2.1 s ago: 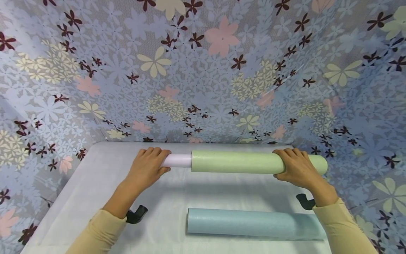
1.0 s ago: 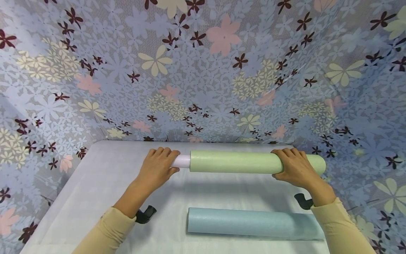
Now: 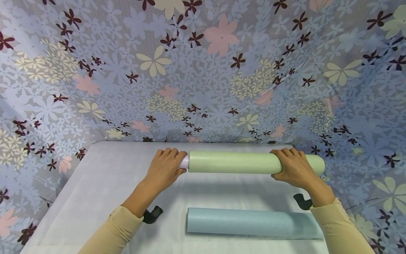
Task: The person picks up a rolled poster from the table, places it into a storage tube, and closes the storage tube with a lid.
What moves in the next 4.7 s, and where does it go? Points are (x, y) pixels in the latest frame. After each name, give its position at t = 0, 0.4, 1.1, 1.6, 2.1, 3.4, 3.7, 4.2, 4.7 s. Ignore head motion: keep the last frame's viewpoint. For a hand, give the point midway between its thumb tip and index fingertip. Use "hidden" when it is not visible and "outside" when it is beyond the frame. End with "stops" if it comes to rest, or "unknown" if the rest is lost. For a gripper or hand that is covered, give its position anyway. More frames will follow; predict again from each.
rolled pale lavender poster: (184, 162) (184, 163) (184, 164) (180, 163) (176, 162) stops
left hand: (191, 163) (192, 163) (192, 164) (186, 162) (179, 159) (167, 160) (166, 161) (166, 160) (171, 160)

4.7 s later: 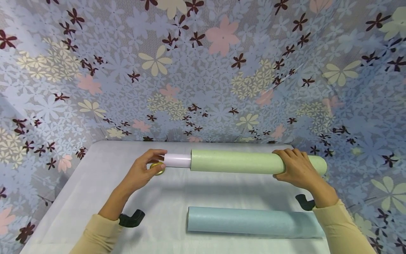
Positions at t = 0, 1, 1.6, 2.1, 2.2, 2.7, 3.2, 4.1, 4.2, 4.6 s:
rolled pale lavender poster: (178, 160) (184, 161) (186, 162) (188, 162) hidden hidden hidden hidden hidden hidden
left hand: (172, 159) (185, 159) (191, 160) (194, 161) (195, 162) (197, 162) (196, 162) (177, 159) (176, 159) (172, 161)

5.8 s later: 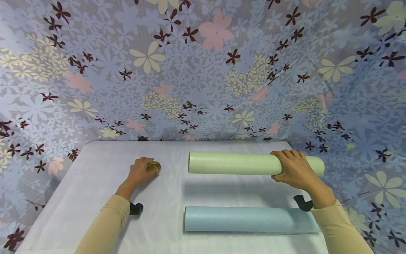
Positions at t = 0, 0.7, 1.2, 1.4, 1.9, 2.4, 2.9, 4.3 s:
round gold lid: (154, 167) (154, 167) (153, 167) (153, 167) (153, 166) (151, 164) (153, 164) (172, 166)
left hand: (161, 164) (162, 166) (161, 165) (160, 165) (161, 163) (161, 161) (163, 160) (179, 162)

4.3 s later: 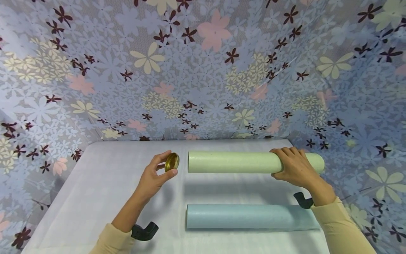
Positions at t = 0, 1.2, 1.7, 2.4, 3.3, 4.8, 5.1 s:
round gold lid: (172, 163) (186, 163) stops
left hand: (180, 160) (193, 160) (194, 161) (192, 161) (191, 163) (193, 160) (193, 157)

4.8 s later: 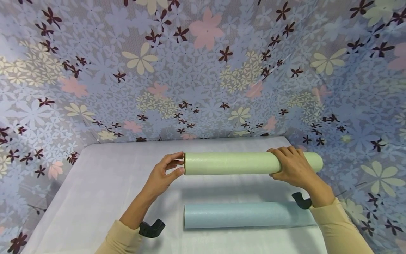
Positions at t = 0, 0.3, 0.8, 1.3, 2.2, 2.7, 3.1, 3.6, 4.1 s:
light green storage tube: (253, 163) (253, 163) (252, 163) (252, 166) (248, 176) (246, 180) (245, 181) stops
left hand: (189, 160) (189, 157) (199, 162) (204, 167) (204, 176) (205, 180) stops
right hand: (273, 163) (273, 163) (272, 163) (271, 165) (266, 175) (265, 179) (264, 182) stops

